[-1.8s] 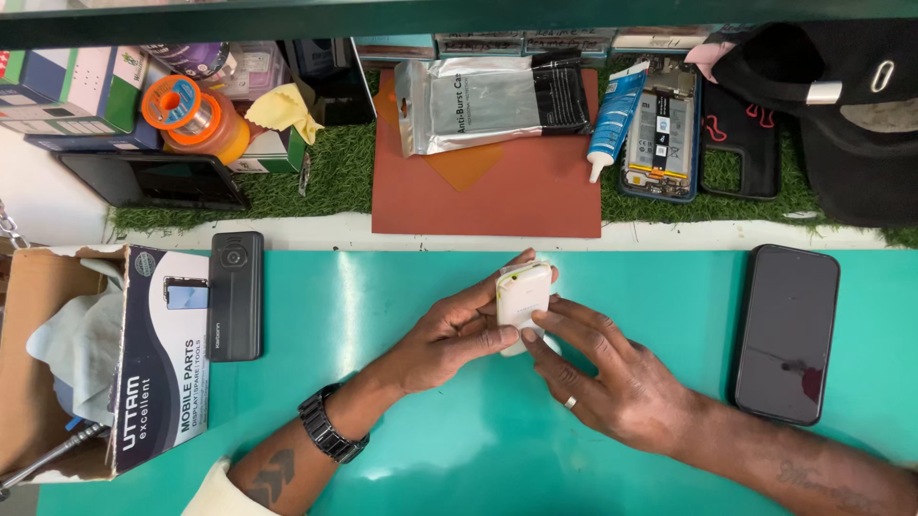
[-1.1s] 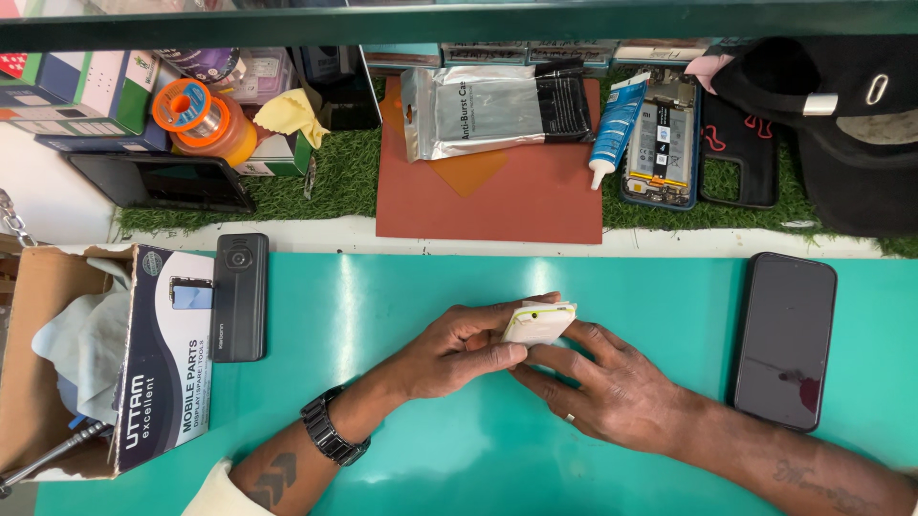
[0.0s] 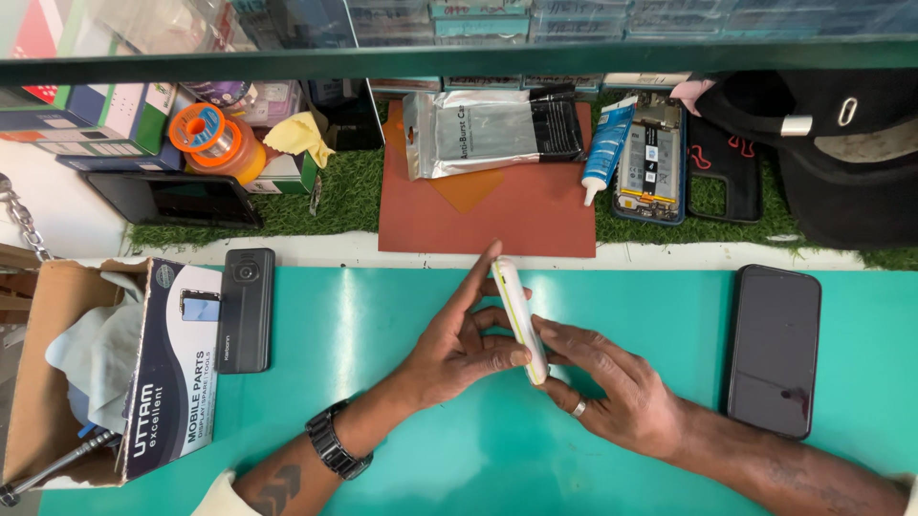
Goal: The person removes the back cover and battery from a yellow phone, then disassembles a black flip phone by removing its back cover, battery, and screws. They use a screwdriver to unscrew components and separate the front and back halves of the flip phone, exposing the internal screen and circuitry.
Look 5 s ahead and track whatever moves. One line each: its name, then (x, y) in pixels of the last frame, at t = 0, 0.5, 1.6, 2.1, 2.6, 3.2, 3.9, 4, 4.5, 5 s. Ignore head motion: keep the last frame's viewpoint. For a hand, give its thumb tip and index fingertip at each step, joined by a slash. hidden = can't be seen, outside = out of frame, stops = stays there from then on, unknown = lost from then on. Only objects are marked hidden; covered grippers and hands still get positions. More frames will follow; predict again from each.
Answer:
yellow keypad phone: (518, 320) (504, 294) (503, 291) (507, 293) (518, 308) (507, 301) (506, 308) (509, 309) (526, 321) (522, 325)
white phone back cover: (524, 318) (510, 292) (507, 288) (511, 292) (523, 306) (512, 300) (510, 306) (513, 306) (532, 318) (528, 325)
left hand: (521, 357)/(495, 244) (507, 309)/(484, 234) (512, 309)/(484, 234) (516, 317)/(484, 236) (523, 331)/(499, 248) (513, 319)/(483, 238) (523, 337)/(481, 246) (527, 342)/(486, 251) (543, 379)/(517, 276) (541, 385)/(526, 291)
right hand: (542, 387)/(545, 332) (549, 354)/(542, 331) (548, 352)/(536, 326) (535, 357)/(542, 320) (552, 336)/(540, 314) (545, 358)/(532, 308) (542, 361)/(555, 351) (540, 362)/(557, 350) (547, 360)/(536, 278) (525, 354)/(524, 296)

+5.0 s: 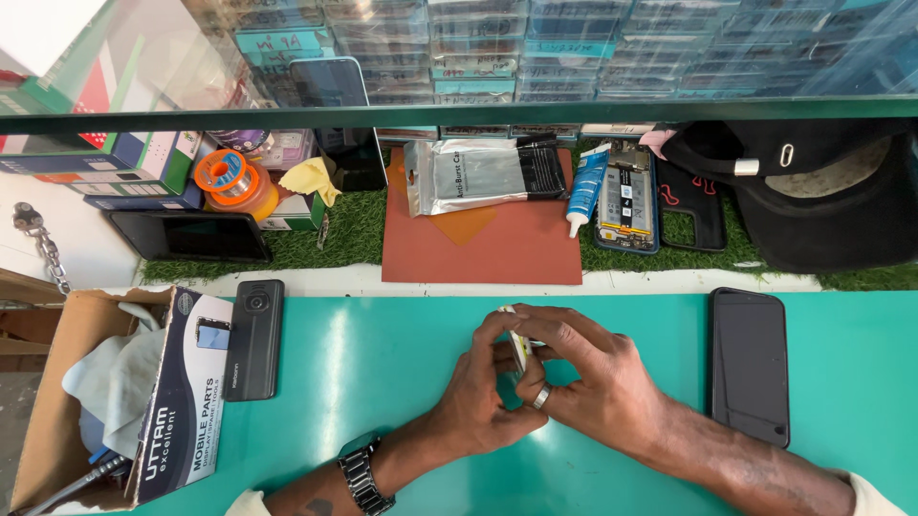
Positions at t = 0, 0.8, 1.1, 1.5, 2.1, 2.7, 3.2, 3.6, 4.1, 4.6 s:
yellow keypad phone: (518, 345) (519, 349) (518, 351) (517, 352) (523, 354) (531, 351) (478, 311) (482, 312) (483, 320) (482, 329)
white phone back cover: (524, 345) (527, 352) (525, 353) (525, 354) (532, 359) (505, 328) (487, 306) (487, 307) (501, 306) (567, 316)
left hand: (538, 405)/(521, 314) (534, 396)/(522, 312) (535, 397)/(523, 313) (533, 397)/(524, 315) (535, 402)/(537, 322) (525, 387)/(560, 337) (491, 341)/(462, 253) (492, 342)/(464, 255) (489, 346)/(468, 260) (479, 346)/(473, 264)
right hand: (522, 373)/(519, 316) (534, 361)/(525, 310) (538, 361)/(522, 312) (538, 361)/(520, 313) (539, 363)/(537, 320) (558, 371)/(569, 340) (520, 374)/(487, 307) (518, 377)/(490, 318) (532, 348)/(521, 308) (599, 362)/(586, 327)

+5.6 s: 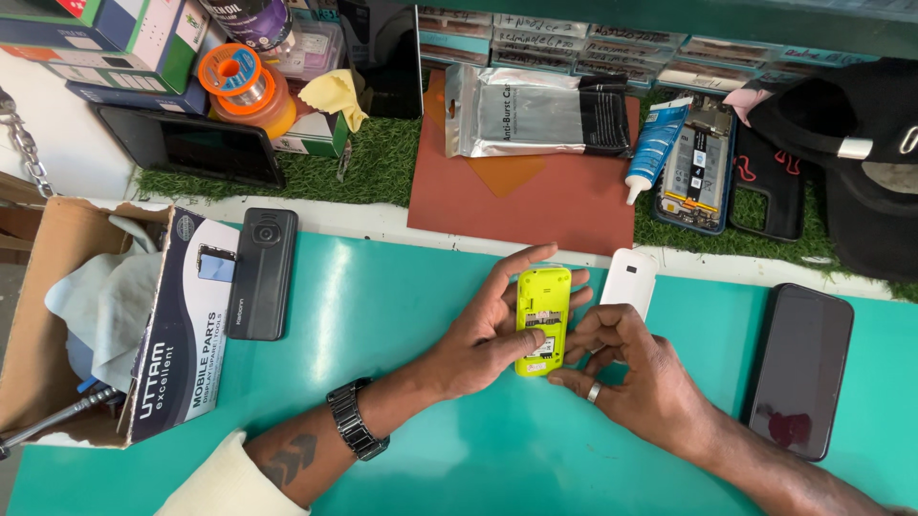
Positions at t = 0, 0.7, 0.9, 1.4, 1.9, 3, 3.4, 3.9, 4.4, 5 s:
yellow keypad phone: (542, 321) (542, 311) (543, 310) (533, 298) (532, 301) (534, 311) (532, 311) (532, 308) (532, 322) (524, 339)
left hand: (546, 339)/(557, 250) (515, 301)/(544, 238) (515, 306)/(544, 237) (554, 334)/(509, 219) (545, 337)/(513, 232) (549, 342)/(521, 249) (552, 346)/(526, 254) (551, 367)/(523, 252) (560, 388)/(540, 269) (523, 388)/(535, 280)
right hand: (565, 377)/(587, 331) (567, 372)/(571, 311) (569, 371)/(572, 312) (563, 367)/(561, 319) (574, 368)/(558, 326) (579, 377)/(565, 347) (579, 377)/(562, 348) (573, 368)/(561, 344) (544, 371)/(553, 295) (543, 333)/(541, 297)

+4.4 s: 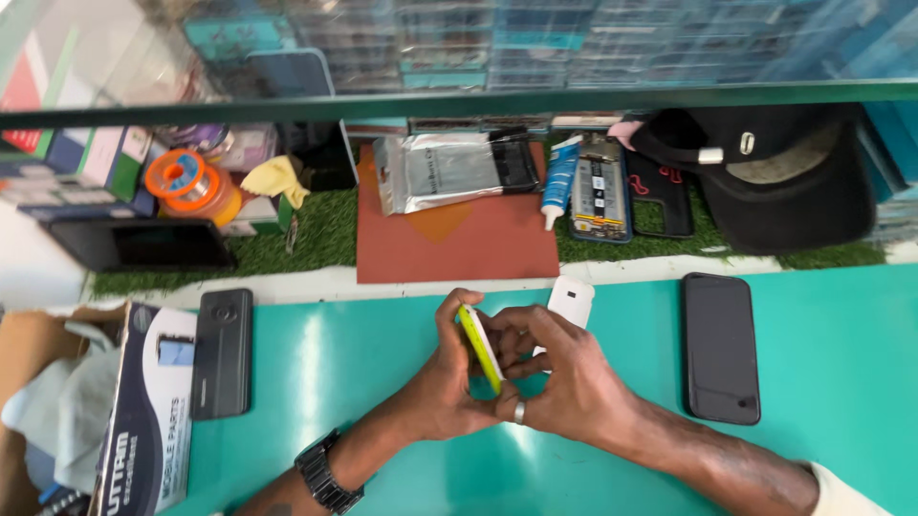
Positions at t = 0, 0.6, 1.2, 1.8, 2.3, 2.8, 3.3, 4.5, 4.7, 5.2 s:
yellow keypad phone: (482, 348) (479, 366) (497, 353) (494, 367) (488, 384) (458, 345) (441, 335) (498, 334) stops
white phone back cover: (565, 312) (565, 312) (565, 312) (565, 312) (565, 312) (558, 346) (547, 315) (539, 307) stops
left hand: (520, 405)/(479, 299) (491, 415)/(481, 311) (464, 409)/(510, 313) (509, 416)/(493, 294) (509, 428)/(505, 313) (471, 336)/(476, 310) (419, 297)/(428, 291) (481, 350)/(493, 318) (483, 354)/(493, 325) (486, 355)/(491, 332)
right hand: (501, 391)/(494, 319) (493, 356)/(483, 323) (534, 358)/(522, 333) (536, 383)/(501, 329) (519, 416)/(492, 344) (542, 353)/(537, 299) (552, 377)/(534, 344) (520, 346)/(527, 317) (517, 350)/(526, 323) (516, 354)/(523, 327)

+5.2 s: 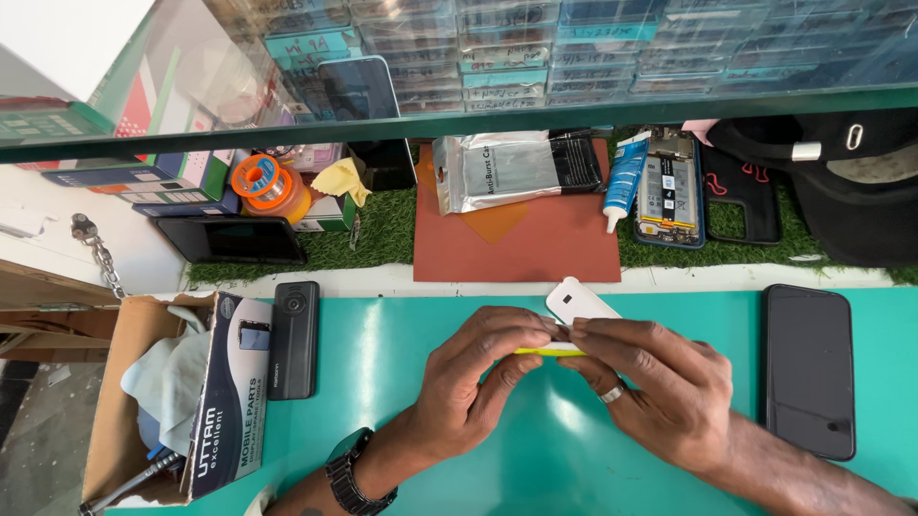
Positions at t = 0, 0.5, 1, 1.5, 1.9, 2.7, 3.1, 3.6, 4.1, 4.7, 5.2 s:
yellow keypad phone: (552, 348) (597, 304) (591, 297) (555, 228) stops
white phone back cover: (590, 317) (590, 317) (573, 290) (566, 242) stops
black keypad phone: (294, 340) (294, 340) (286, 341) (279, 342) (462, 351) (523, 299) (519, 304) (527, 318) (526, 331) (543, 328) (514, 339)
black back cover with round camera hole: (294, 343) (294, 343) (353, 347) (411, 351) (461, 355) (523, 299) (520, 304) (530, 318) (529, 331) (552, 328) (644, 318)
left hand: (539, 362)/(544, 339) (481, 284)/(477, 248) (303, 274)/(304, 246) (352, 313)/(324, 275) (489, 325)/(463, 276) (531, 321)/(484, 230) (536, 331)/(480, 230) (547, 350)/(505, 253) (545, 367)/(514, 263) (575, 399)/(552, 293) (507, 329)/(510, 248)
right hand: (570, 362)/(578, 336) (619, 325)/(610, 282) (600, 329)/(613, 274) (611, 265)/(607, 216) (526, 443)/(515, 377) (548, 384)/(545, 320) (574, 374)/(547, 332) (562, 385)/(543, 327) (568, 379)/(544, 316) (550, 362)/(557, 308) (625, 291)/(618, 247)

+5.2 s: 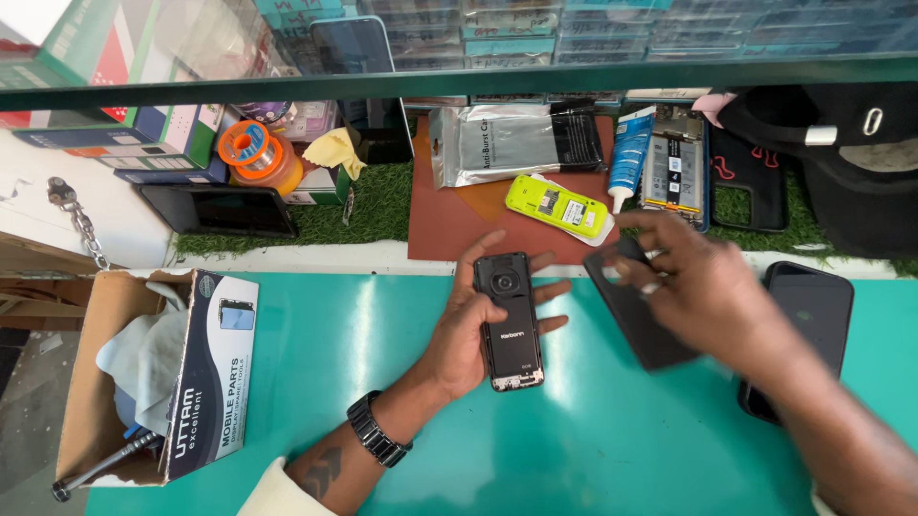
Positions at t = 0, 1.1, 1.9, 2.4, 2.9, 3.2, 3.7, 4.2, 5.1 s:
black keypad phone: (509, 321) (519, 333) (511, 329) (511, 329) (511, 329) (511, 329) (511, 329) (511, 329) (468, 337)
black back cover with round camera hole: (643, 304) (643, 331) stops
black phone battery: (512, 341) (531, 361) (622, 394) (618, 369) (615, 344) (613, 330) (612, 315) (616, 311) (412, 346)
left hand: (502, 311)/(508, 228) (512, 282)/(529, 247) (601, 404)/(635, 368) unknown
right hand: (624, 275)/(620, 230) (561, 375)/(547, 330) (645, 356)/(643, 352) (715, 425)/(716, 424) (702, 401)/(702, 396) (642, 325)/(639, 315) (638, 310)/(629, 297) (616, 308)/(620, 292) (544, 392)/(522, 372)

